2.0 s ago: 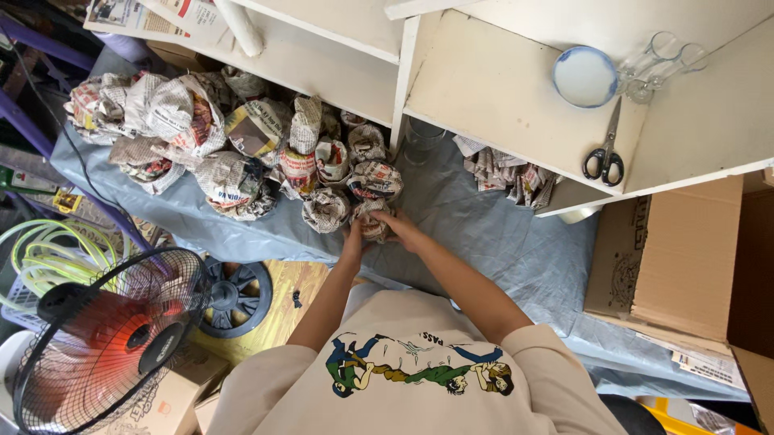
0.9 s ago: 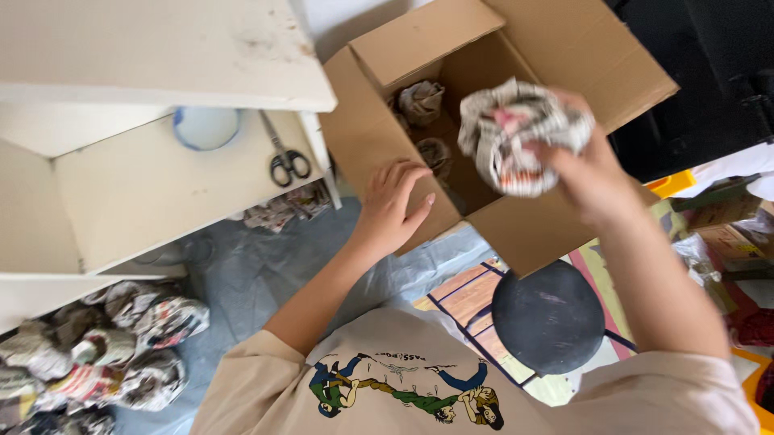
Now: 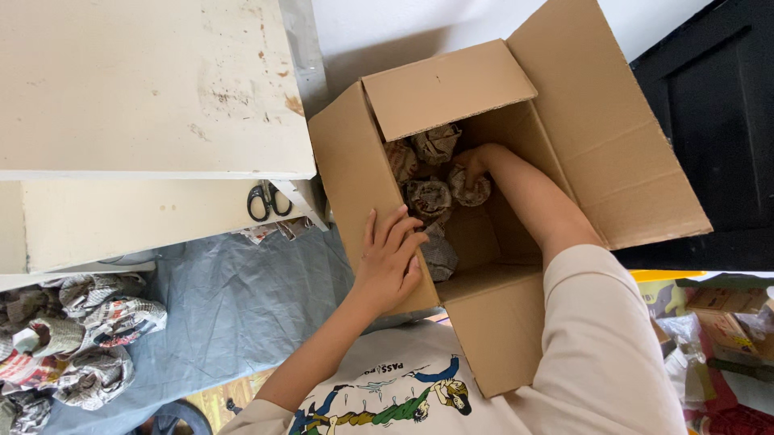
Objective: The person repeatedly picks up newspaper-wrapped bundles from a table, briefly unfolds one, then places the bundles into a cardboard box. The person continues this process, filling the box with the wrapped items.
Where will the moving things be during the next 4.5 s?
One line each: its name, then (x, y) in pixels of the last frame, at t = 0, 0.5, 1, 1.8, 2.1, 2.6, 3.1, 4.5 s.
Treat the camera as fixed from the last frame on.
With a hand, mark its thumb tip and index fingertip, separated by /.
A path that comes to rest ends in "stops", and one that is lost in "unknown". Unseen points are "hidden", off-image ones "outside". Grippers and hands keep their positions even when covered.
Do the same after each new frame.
round newspaper bundle with red print: (468, 185) (460, 176) hidden hidden hidden hidden (466, 169) (466, 169)
newspaper bundle with dark print: (125, 320) (125, 320) (125, 320) (125, 320) (115, 296) (172, 297) (228, 298) (474, 246)
left hand: (416, 261)/(423, 239) (418, 256)/(425, 236) (414, 249)/(419, 220) (219, 333)/(213, 332) (185, 319)/(196, 305) (159, 286)/(201, 267) (231, 259)/(266, 239) (447, 285)/(442, 274)
right hand: (467, 199)/(447, 172) (462, 168)/(461, 158) (450, 189)/(455, 180) (237, 291)/(211, 257) (159, 304)/(140, 237) (199, 306)/(197, 259) (250, 320)/(227, 258) (458, 244)/(453, 225)

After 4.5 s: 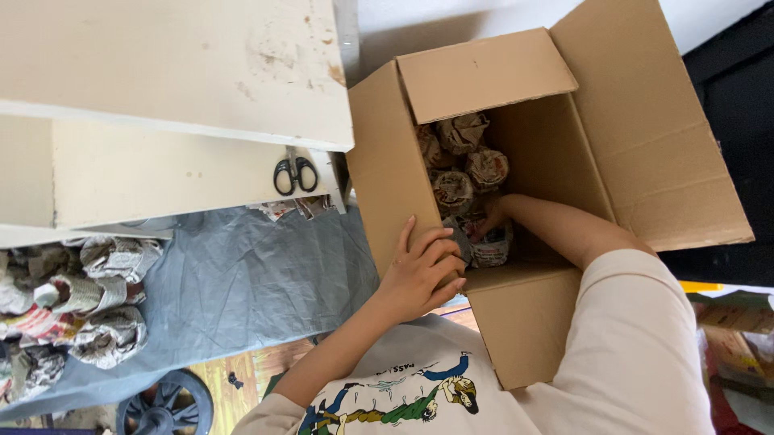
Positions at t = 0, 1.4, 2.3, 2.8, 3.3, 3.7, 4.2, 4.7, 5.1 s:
round grey newspaper bundle: (109, 336) (129, 305) (222, 293) outside (510, 211) (486, 193) (486, 205) (479, 202) (479, 202)
left hand: (463, 282)/(458, 271) (126, 291)/(119, 291) (240, 285)/(223, 270) (407, 292)/(421, 258) (456, 266)/(453, 256) (455, 264)/(451, 255) (456, 266)/(453, 257) (456, 258)/(456, 250) (443, 251)/(453, 224)
right hand: (472, 242)/(467, 223) (151, 297)/(183, 260) (260, 279)/(274, 243) (534, 323)/(559, 242) (503, 211)/(491, 180) (480, 199)/(472, 167) (480, 204)/(488, 174) (470, 200)/(457, 164) (469, 172)/(465, 157)

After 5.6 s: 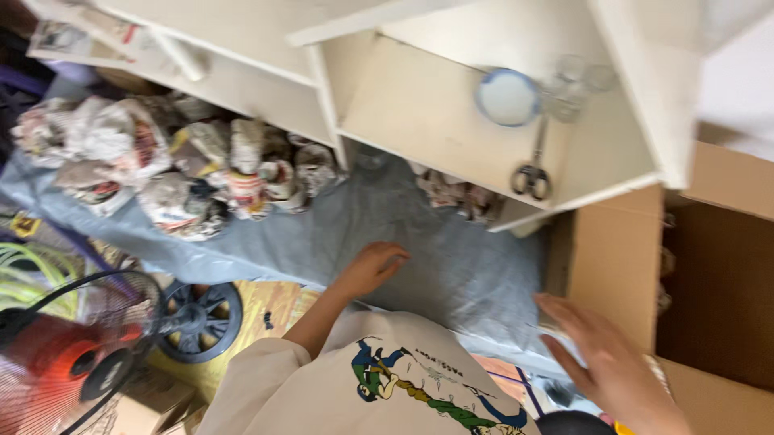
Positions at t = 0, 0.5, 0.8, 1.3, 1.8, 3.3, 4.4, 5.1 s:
cup-shaped newspaper bundle with red patch: (282, 181) (290, 184) (299, 191) (324, 215) (434, 263) (563, 329) hidden hidden
left hand: (401, 264)/(406, 256) (320, 207)/(291, 183) (326, 205)/(294, 185) (324, 229)/(301, 209) (419, 276)/(406, 232) (612, 321)/(621, 303) (608, 311)/(627, 289) (363, 209)/(349, 185)
right hand: (545, 342)/(543, 297) (314, 221)/(321, 180) (300, 216)/(322, 189) (318, 231)/(350, 215) (401, 280)/(477, 265) (547, 317)/(557, 271) (574, 285)/(570, 269) (640, 270)/(654, 258)

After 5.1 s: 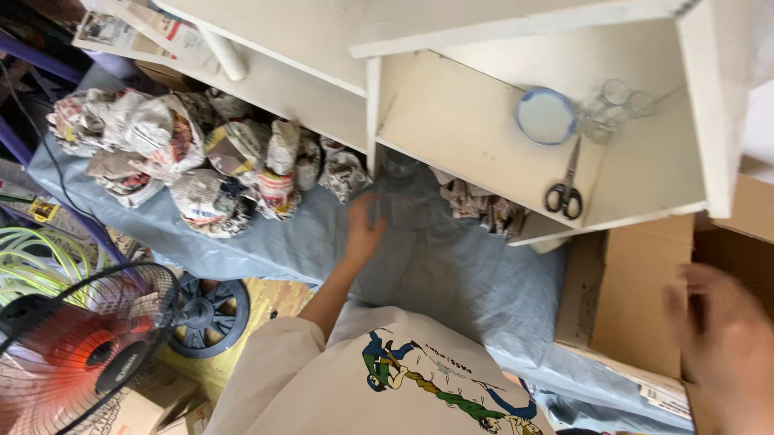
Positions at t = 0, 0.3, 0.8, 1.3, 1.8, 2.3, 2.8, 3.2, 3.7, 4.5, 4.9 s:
small newspaper bundle with ruffled top: (343, 173) (348, 170) (365, 211) (395, 221) (450, 273) (617, 285) (607, 277) (681, 285) (693, 288) (631, 225) hidden
small text-printed newspaper bundle: hidden hidden (393, 210) (409, 232) (513, 263) (767, 346) (598, 230) hidden hidden hidden hidden
left hand: (384, 215)/(373, 191) (371, 180)/(329, 162) (383, 215)/(348, 192) (409, 232)/(399, 205) (444, 301)/(455, 272) (581, 311)/(587, 284) (582, 306)/(578, 267) (640, 310)/(632, 252) (650, 313)/(658, 255) (635, 306)/(645, 270) (503, 273)/(510, 253)
right hand: (666, 296)/(680, 285) (443, 273)/(444, 247) (381, 253)/(406, 211) (383, 232)/(410, 203) (472, 285)/(532, 278) (731, 383)/outside (585, 252)/(568, 231) (638, 232)/(621, 224) (648, 294)/(688, 265) (597, 242)/(638, 200) (692, 306)/(703, 271)

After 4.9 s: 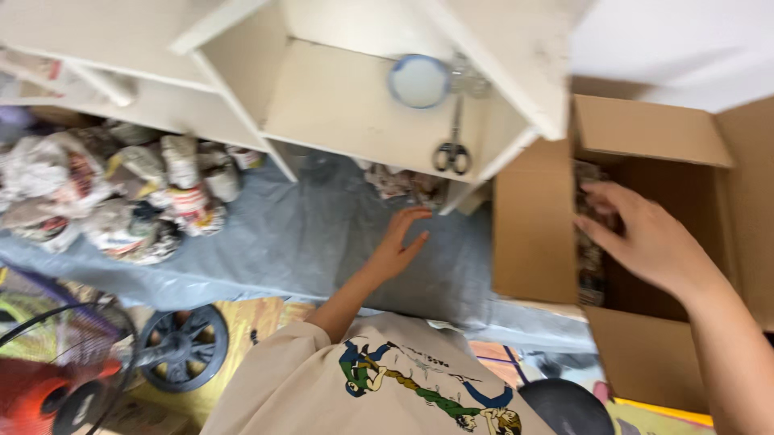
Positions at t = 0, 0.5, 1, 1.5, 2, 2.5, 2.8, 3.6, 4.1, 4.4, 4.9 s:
tall bottle-shaped newspaper bundle: (187, 190) (187, 190) (196, 172) (231, 201) (488, 339) outside (687, 262) (571, 255) (600, 251) stops
left hand: (427, 237)/(430, 217) (239, 211)/(206, 196) (238, 195)/(193, 183) (252, 212)/(224, 195) (434, 305)/(440, 250) (553, 289)/(566, 260) (539, 288)/(551, 253) (539, 286)/(549, 256) (546, 275)/(556, 241) (475, 268)/(485, 249) (298, 241)/(289, 223)
right hand: (584, 226)/(592, 193) (342, 266)/(337, 231) (204, 187)/(220, 154) (237, 233)/(251, 190) (404, 302)/(449, 249) (675, 325)/(700, 277) (587, 281)/(583, 253) (509, 215)/(496, 224) (524, 210)/(530, 210) (602, 203)/(594, 176) (394, 262)/(389, 231)

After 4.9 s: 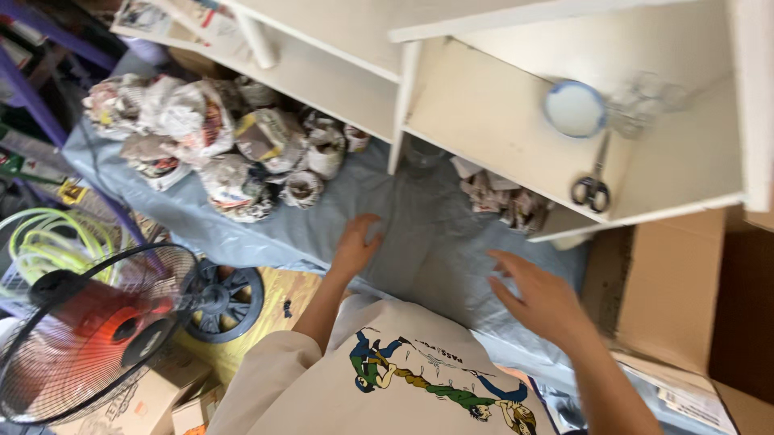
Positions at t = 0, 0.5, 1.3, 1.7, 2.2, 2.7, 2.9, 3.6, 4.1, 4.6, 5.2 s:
small open-topped newspaper bundle: (301, 188) (304, 191) (440, 262) (528, 371) outside outside outside (671, 348) (605, 358) (681, 363) hidden
cylindrical newspaper bundle: (324, 147) (324, 147) (333, 156) (437, 246) outside (685, 379) (680, 377) (727, 389) (727, 389) (727, 389) hidden
left hand: (380, 236)/(375, 216) (329, 190)/(289, 175) (338, 170)/(339, 157) (408, 254)/(403, 233) (762, 385)/outside (651, 353)/(652, 347) (647, 357)/(647, 350) (614, 310)/(609, 299) (693, 324)/(686, 311) (617, 308)/(635, 293) (374, 237)/(379, 226)
right hand: (498, 287)/(495, 255) (343, 217)/(351, 207) (447, 260)/(437, 251) (528, 384)/(529, 338) outside outside outside (688, 332)/(667, 310) (622, 351)/(614, 346) (703, 304)/(694, 285) (471, 305)/(471, 264)

